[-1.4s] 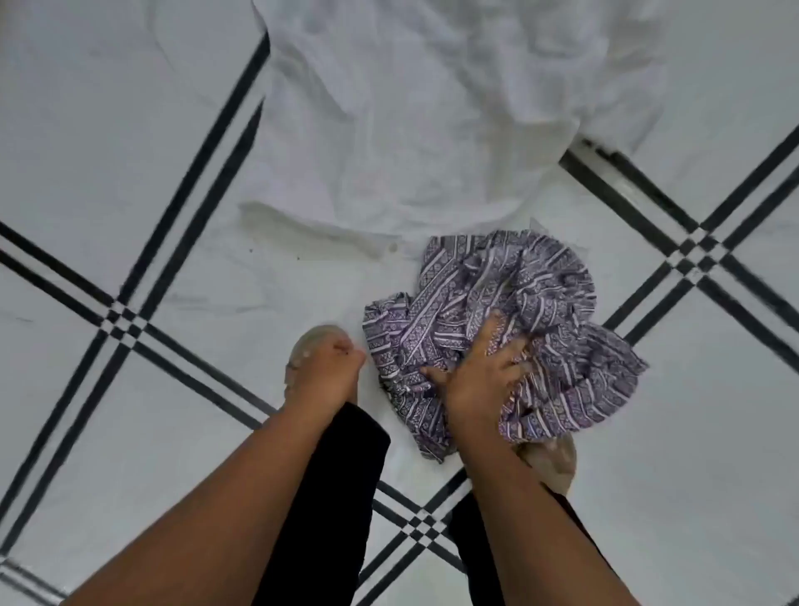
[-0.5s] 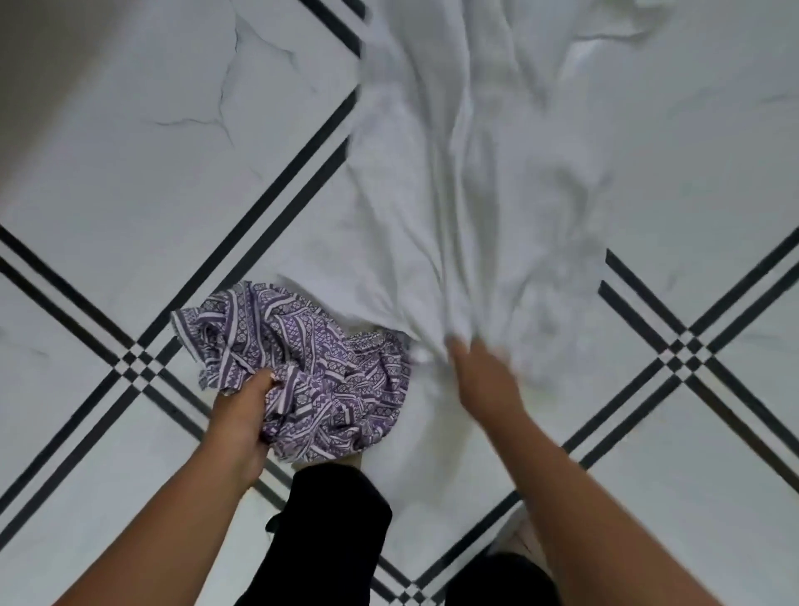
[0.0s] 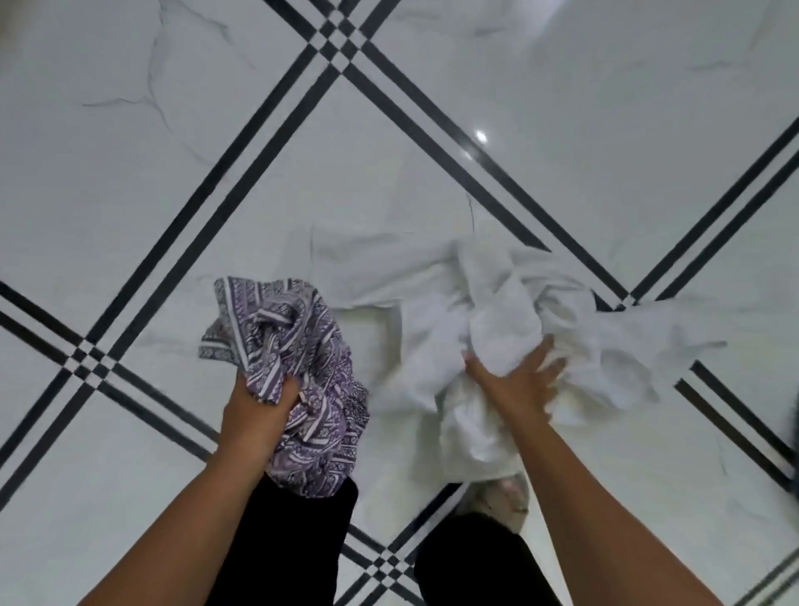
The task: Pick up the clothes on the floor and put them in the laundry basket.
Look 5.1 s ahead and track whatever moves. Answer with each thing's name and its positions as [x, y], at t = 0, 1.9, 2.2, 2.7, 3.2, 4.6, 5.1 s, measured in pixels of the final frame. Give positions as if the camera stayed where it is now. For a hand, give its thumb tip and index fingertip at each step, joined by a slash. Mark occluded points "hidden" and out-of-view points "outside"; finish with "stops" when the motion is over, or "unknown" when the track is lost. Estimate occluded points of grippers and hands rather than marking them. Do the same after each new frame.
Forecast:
purple patterned cloth: [297, 375] hidden hidden hidden hidden outside outside
white shirt: [499, 331] hidden hidden hidden hidden outside outside

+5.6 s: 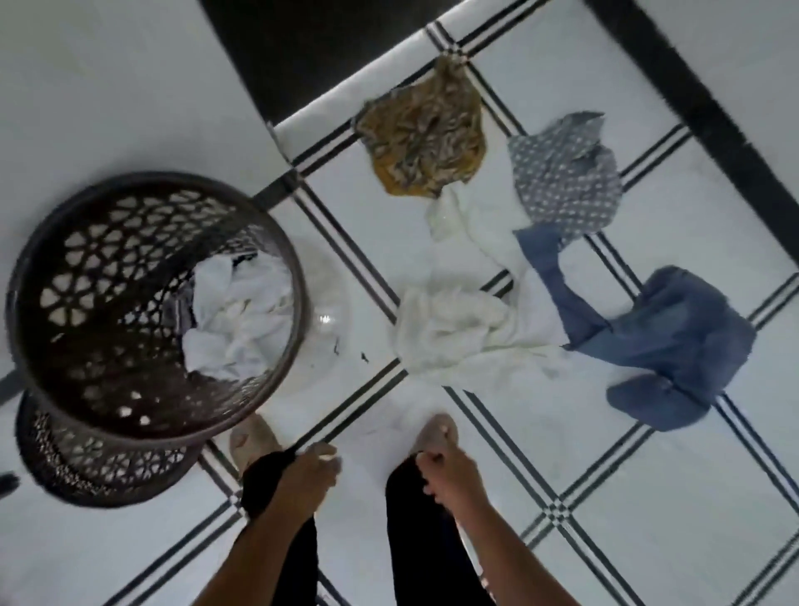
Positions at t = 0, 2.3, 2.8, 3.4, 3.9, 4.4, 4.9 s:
cream garment: [468, 319] [457, 325] [476, 307] [39, 274] [133, 260] [161, 244] [192, 290]
blue jeans: [668, 344] [502, 336] [463, 397] [175, 370] [204, 313] stops
left hand: [346, 457]/[346, 448] [485, 338]/[463, 341] [474, 334]/[465, 333] [74, 286]/[60, 310] [137, 341]/[147, 338] [96, 193]/[82, 163] [195, 347]/[200, 334]
right hand: [419, 456]/[417, 460] [508, 354]/[511, 362] [483, 357]/[488, 347] [98, 296]/[114, 296] [252, 406]/[248, 352] [210, 339]/[228, 330] [233, 317]/[235, 325]

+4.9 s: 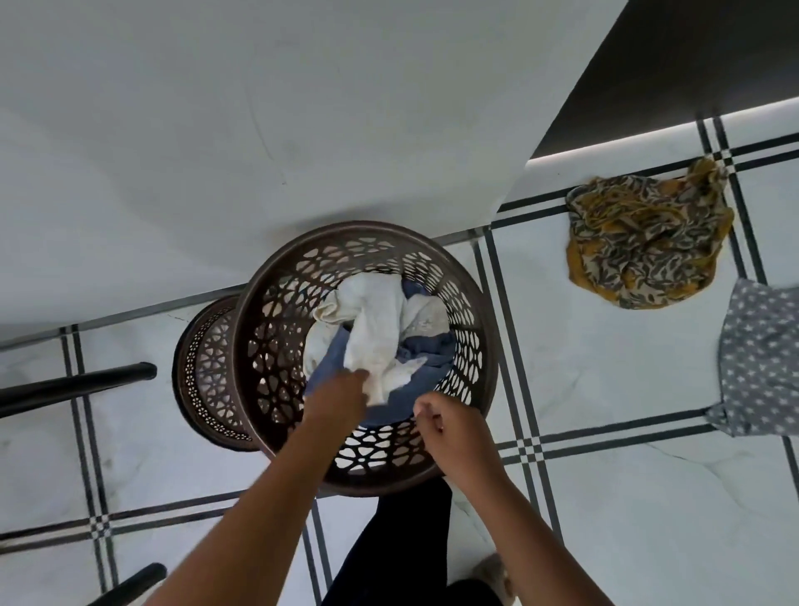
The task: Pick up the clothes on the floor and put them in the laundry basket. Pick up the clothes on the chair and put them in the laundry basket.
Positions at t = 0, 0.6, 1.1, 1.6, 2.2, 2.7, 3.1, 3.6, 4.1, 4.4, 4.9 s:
cream garment: [372, 327] [416, 351] [416, 351] [416, 351] [416, 351] [416, 351] hidden hidden hidden hidden hidden
grey star-print cloth: [759, 359] [759, 359] [759, 359] [694, 344] [531, 347] [599, 340] [335, 414] [335, 379] [365, 393] [365, 393] hidden
mustard leaf-print cloth: [647, 237] [647, 237] [647, 237] [647, 237] [636, 239] [743, 312] [552, 310] [382, 324] [310, 594] [310, 594] hidden
left hand: [360, 395]/[364, 377] [725, 365]/[719, 358] [792, 366]/[783, 377] [669, 348]/[658, 362] [547, 336]/[547, 337] [659, 330]/[642, 334] [448, 430]/[430, 414] [357, 398]/[346, 397] outside unknown
right hand: [420, 408]/[414, 410] [798, 452]/[783, 450] outside [709, 358]/[721, 351] [633, 270]/[648, 233] [755, 322]/[728, 303] [550, 377]/[498, 333] [412, 375]/[402, 368] outside unknown

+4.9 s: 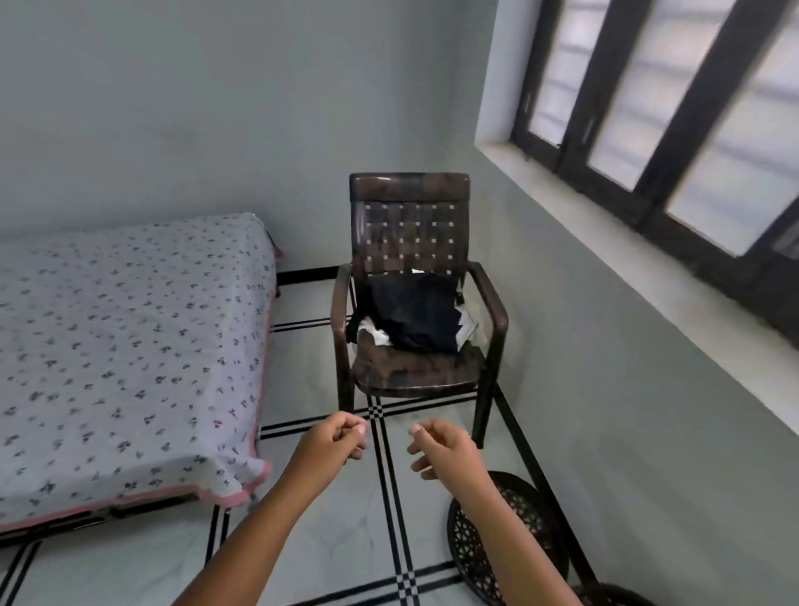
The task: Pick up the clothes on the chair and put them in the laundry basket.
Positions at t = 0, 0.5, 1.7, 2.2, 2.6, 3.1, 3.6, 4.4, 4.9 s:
black garment: [409, 310] [409, 310] [409, 310] [407, 315] [386, 276] [386, 297] [387, 318] [387, 323] [417, 341]
off-white garment with pink print: [467, 325] [467, 325] [467, 325] [467, 325] [467, 325] [467, 325] [433, 322] [423, 318] [453, 329]
left hand: [362, 430]/[370, 435] [385, 297]/[392, 299] [354, 309]/[351, 297] [353, 308]/[351, 301] [396, 292]/[374, 276] unknown
right hand: [416, 432]/[410, 441] [417, 296]/[414, 300] [406, 307]/[415, 286] [412, 309]/[413, 310] [391, 273]/[391, 280] [413, 286]/[429, 286] [427, 307]/[427, 310] [409, 312]/[410, 319] [417, 327]/[442, 339]

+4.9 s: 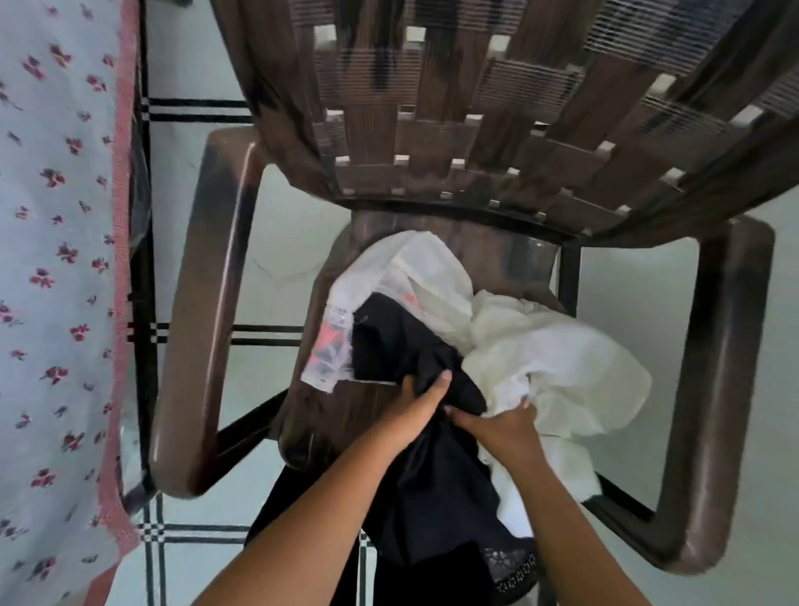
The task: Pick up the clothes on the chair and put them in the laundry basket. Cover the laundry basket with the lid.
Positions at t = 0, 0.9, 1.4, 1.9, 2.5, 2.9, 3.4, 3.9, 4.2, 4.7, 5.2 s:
black garment: [424, 437] [458, 442] outside outside outside outside outside outside stops
off-white garment with pink print: [537, 362] [564, 369] outside hidden outside outside outside stops
brown perforated basket lid: [512, 571] [512, 571] [512, 571] [512, 571] [512, 571] [512, 571] [512, 571] [512, 571] [512, 571] [480, 562] outside
left hand: [457, 370]/[428, 378] [433, 378]/[425, 393] outside unknown
right hand: [436, 406]/[498, 376] [516, 413]/[523, 409] outside outside outside outside outside outside outside [419, 605]/[416, 602] outside

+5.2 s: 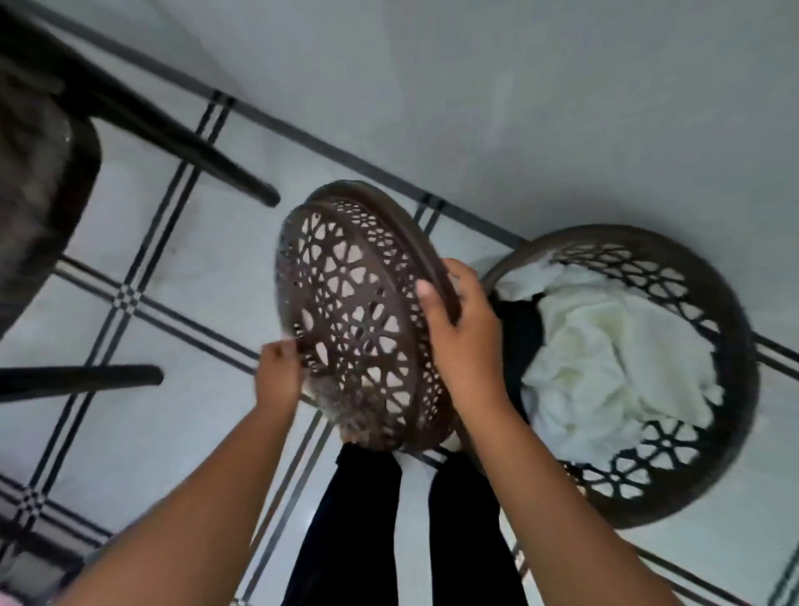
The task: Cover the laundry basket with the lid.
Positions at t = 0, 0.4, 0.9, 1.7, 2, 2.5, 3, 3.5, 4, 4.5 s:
brown perforated basket lid: [368, 319] [607, 395] [601, 374] [593, 377] [591, 369] [578, 365] [566, 380] [552, 376] [587, 384] [583, 370]
left hand: [291, 335]/[297, 350] [448, 304]/[453, 335] [461, 311]/[460, 325] [457, 480]/[456, 470] [451, 459]/[454, 455] [512, 251]/[498, 260] [531, 249]/[512, 251] [591, 235]/[567, 236] [429, 371]/[431, 365] [428, 416]/[429, 397]
right hand: [425, 280]/[432, 259] [789, 445]/[762, 420] [756, 417]/[743, 416] [592, 520]/[582, 504] [565, 520]/[557, 503] [744, 362]/[711, 368] [727, 365]/[710, 368] [668, 255]/[662, 273] [680, 499]/[674, 489] [601, 512]/[597, 495]

